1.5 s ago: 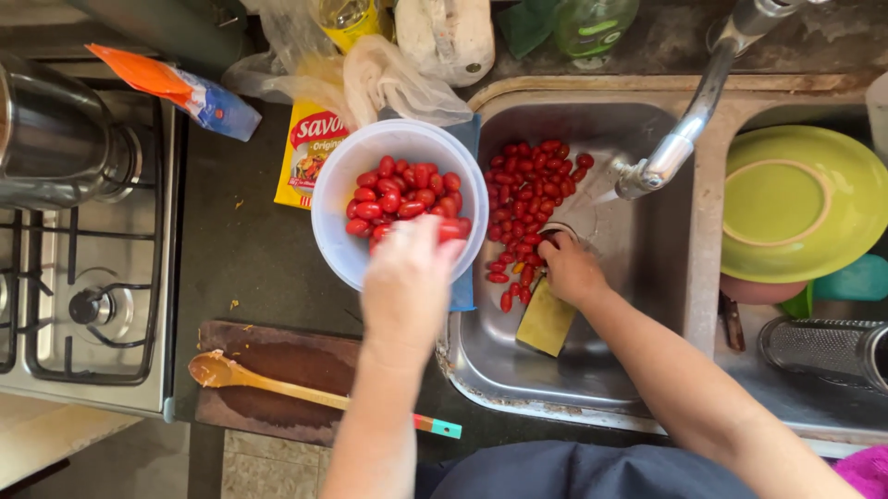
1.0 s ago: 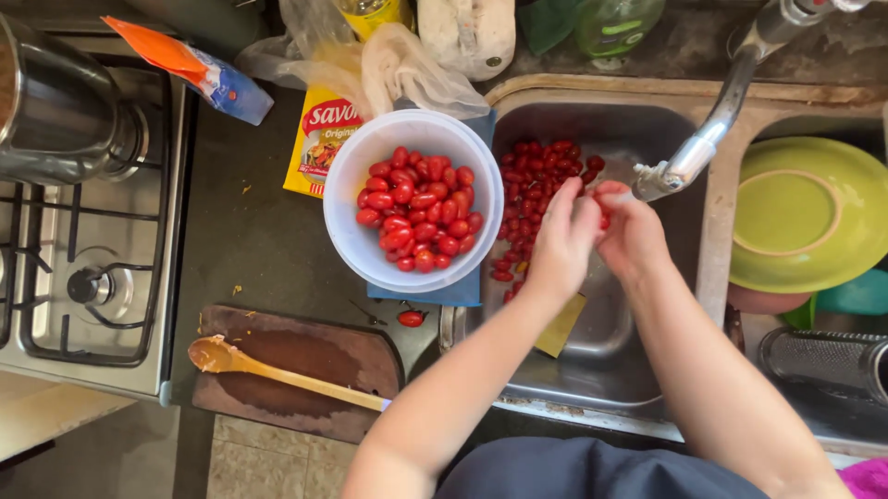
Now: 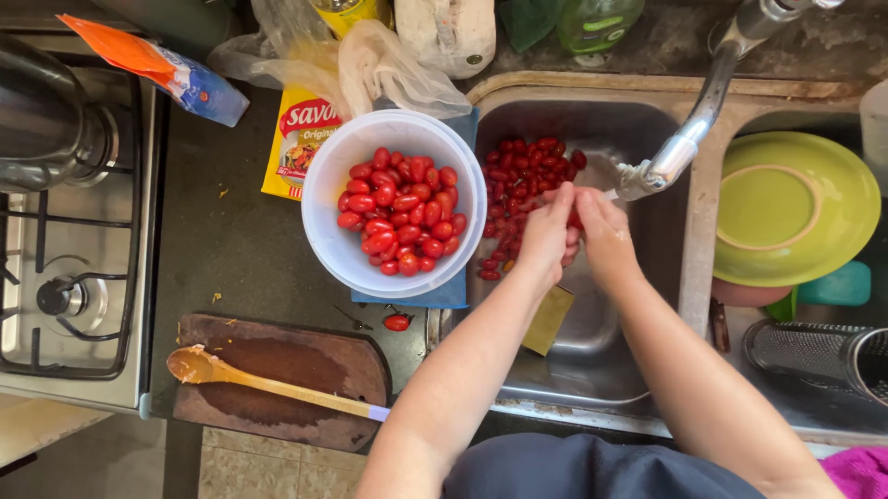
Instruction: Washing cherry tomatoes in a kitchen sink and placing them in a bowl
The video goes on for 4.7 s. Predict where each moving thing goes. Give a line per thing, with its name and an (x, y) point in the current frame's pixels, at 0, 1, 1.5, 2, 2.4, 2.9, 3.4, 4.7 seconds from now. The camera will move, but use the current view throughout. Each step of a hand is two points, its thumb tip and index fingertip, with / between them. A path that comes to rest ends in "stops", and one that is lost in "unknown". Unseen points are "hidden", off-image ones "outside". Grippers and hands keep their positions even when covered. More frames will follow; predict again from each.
handful of cherry tomatoes: hidden hidden hidden (535, 253) (587, 212) (602, 210) (588, 205) (507, 252)
left hand: (568, 183)/(579, 213) (575, 154)/(593, 198) (580, 291)/(555, 290) (526, 357)/(508, 347) (465, 341)/(438, 355) (491, 291)/(452, 306) (490, 228)/(500, 221) (490, 236)/(512, 225)
right hand: (579, 185)/(561, 188) (621, 201)/(628, 187) (562, 244)/(565, 244) (538, 258)/(541, 246) (584, 182)/(580, 194) (610, 164)/(608, 202) (605, 174)/(584, 189) (507, 303)/(505, 286)

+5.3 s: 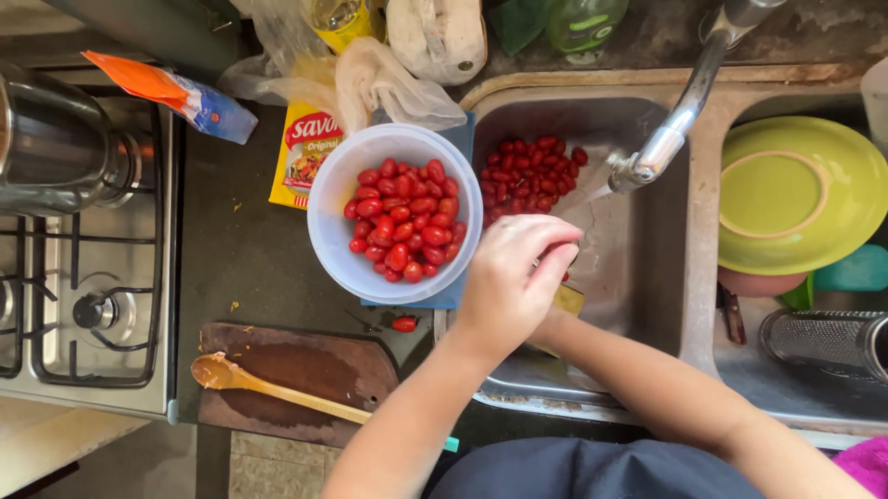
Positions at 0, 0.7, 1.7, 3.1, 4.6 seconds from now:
handful of cherry tomatoes: hidden (580, 210) (604, 210) (588, 222) hidden
left hand: (576, 245)/(579, 237) (569, 164)/(605, 163) (609, 188)/(617, 181) (592, 183)/(600, 214) (623, 253)/(606, 241)
right hand: (500, 302)/(493, 277) (581, 189)/(591, 181) (610, 253)/(615, 250) (599, 174)/(596, 184) (535, 248)/(529, 260)

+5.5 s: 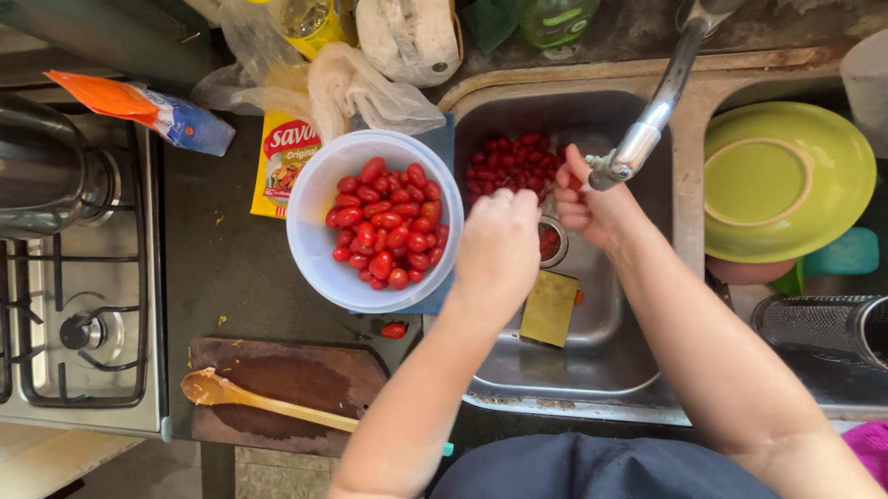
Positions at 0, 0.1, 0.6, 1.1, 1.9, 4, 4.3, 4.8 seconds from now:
handful of cherry tomatoes: (574, 187) (569, 192) (584, 198) (604, 208) (578, 204) (579, 208) (582, 221) (575, 226)
left hand: (538, 217)/(527, 214) (534, 232)/(526, 234) (529, 247)/(539, 230) (609, 177)/(601, 194) (577, 154)/(587, 198) (541, 162)/(570, 168) (569, 177)/(596, 178) (569, 168)/(586, 184)
right hand: (571, 145)/(562, 184) (558, 169)/(562, 173) (570, 168)/(567, 176) (622, 168)/(619, 174) (632, 176)/(621, 207) (569, 211)/(576, 182) (583, 181)/(572, 159) (578, 165)/(568, 181)

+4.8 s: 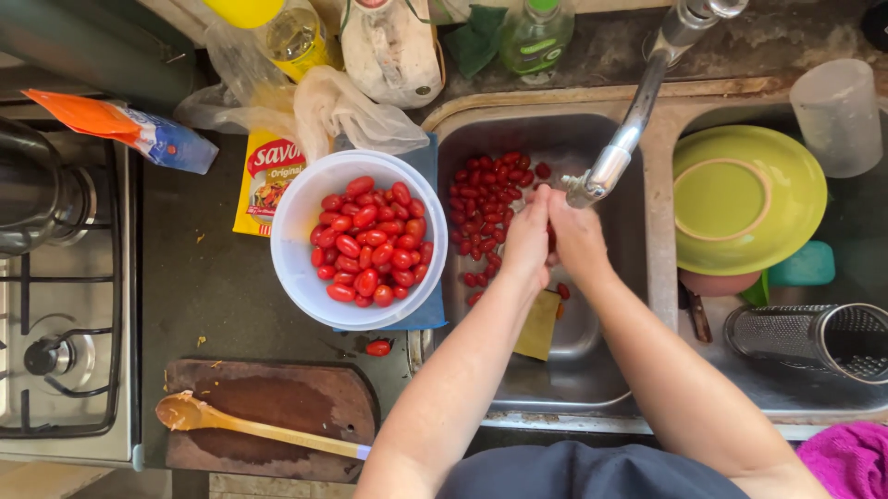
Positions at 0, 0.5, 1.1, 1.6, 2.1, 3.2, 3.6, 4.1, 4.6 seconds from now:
handful of cherry tomatoes: (551, 238) (542, 237) (534, 233) (553, 232) (561, 227) (422, 225) (358, 225) hidden hidden
handful of cherry tomatoes: hidden hidden hidden hidden hidden (518, 248) (509, 255) (517, 236) (525, 214)
left hand: (544, 182)/(561, 198) (535, 183)/(566, 220) (530, 205)/(558, 213) (555, 191)/(569, 211) (573, 192)/(574, 210) (518, 328)/(518, 329) (384, 236)/(373, 215) (527, 231)/(527, 224) (506, 188)/(528, 186)
right hand: (552, 180)/(544, 195) (581, 189)/(571, 193) (564, 198)/(561, 208) (565, 204)/(576, 199) (592, 197)/(583, 217) (550, 239)/(548, 225) (516, 265)/(508, 244) (513, 262)/(512, 249) (533, 197)/(526, 191)

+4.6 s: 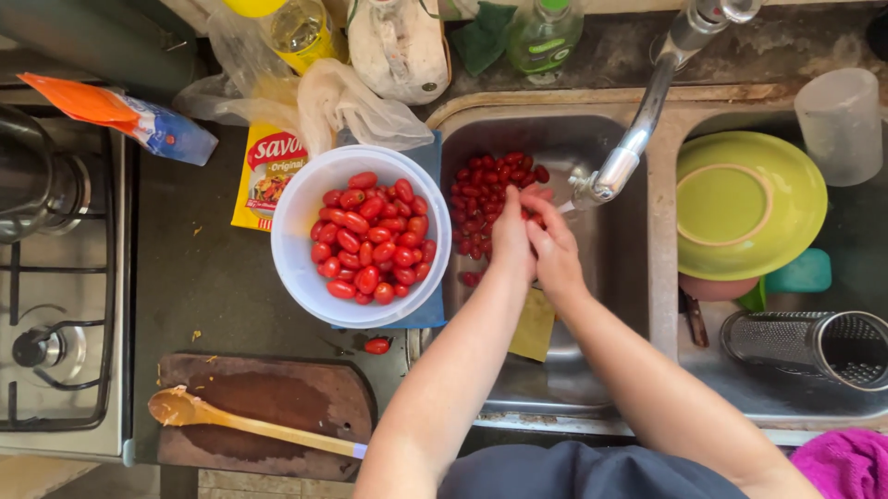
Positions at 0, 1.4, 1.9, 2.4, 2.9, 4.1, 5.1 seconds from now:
handful of cherry tomatoes: (533, 218) (556, 236) (527, 249) (458, 240) (339, 224) hidden hidden
handful of cherry tomatoes: hidden hidden hidden (513, 254) (509, 254) (518, 256) (548, 208)
left hand: (515, 191)/(536, 189) (552, 193)/(554, 227) (540, 263)/(519, 268) (525, 313)/(500, 295) (431, 232)/(404, 210) (520, 340)/(518, 338) (533, 201)/(551, 209)
right hand: (542, 200)/(535, 194) (556, 195)/(545, 228) (532, 246)/(527, 239) (517, 270)/(510, 249) (508, 271)/(514, 250) (512, 283)/(510, 271) (547, 201)/(545, 188)

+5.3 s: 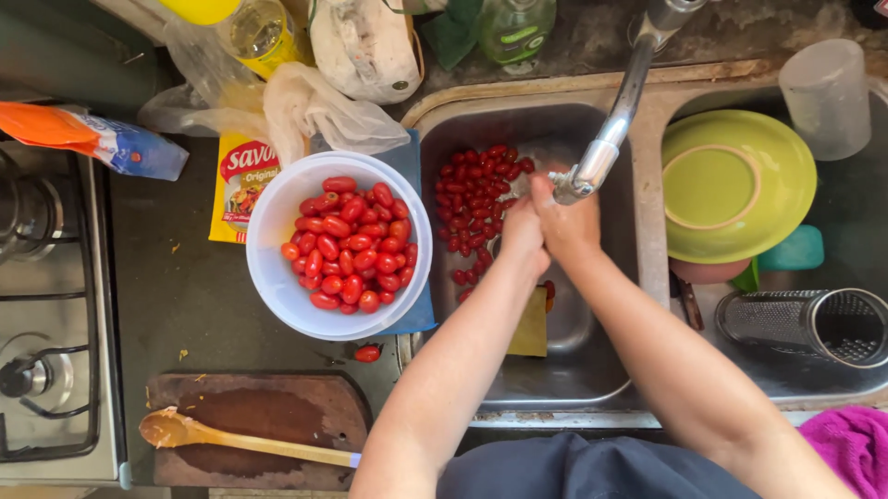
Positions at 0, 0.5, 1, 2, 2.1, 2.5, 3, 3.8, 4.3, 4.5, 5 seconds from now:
handful of cherry tomatoes: (538, 215) (536, 211) (537, 212) (520, 223) (512, 226) (507, 235) (515, 253) (483, 292) (341, 240) stops
left hand: (531, 192)/(549, 201) (532, 189)/(547, 202) (540, 190)/(550, 208) (521, 192)/(535, 195) (512, 197)/(525, 199) (505, 207)/(518, 208) (518, 223)/(535, 221) (475, 244)/(499, 256) (383, 236)/(366, 216) (380, 229)/(363, 209) (520, 202)/(523, 188)
right hand: (535, 183)/(550, 162) (533, 193)/(527, 191) (539, 183)/(535, 186) (562, 210)/(553, 193) (552, 210)/(540, 175) (529, 213)/(523, 197) (547, 226)/(539, 212) (570, 220)/(557, 218) (475, 296)/(458, 272) (471, 292)/(463, 280) (469, 246)/(470, 236)

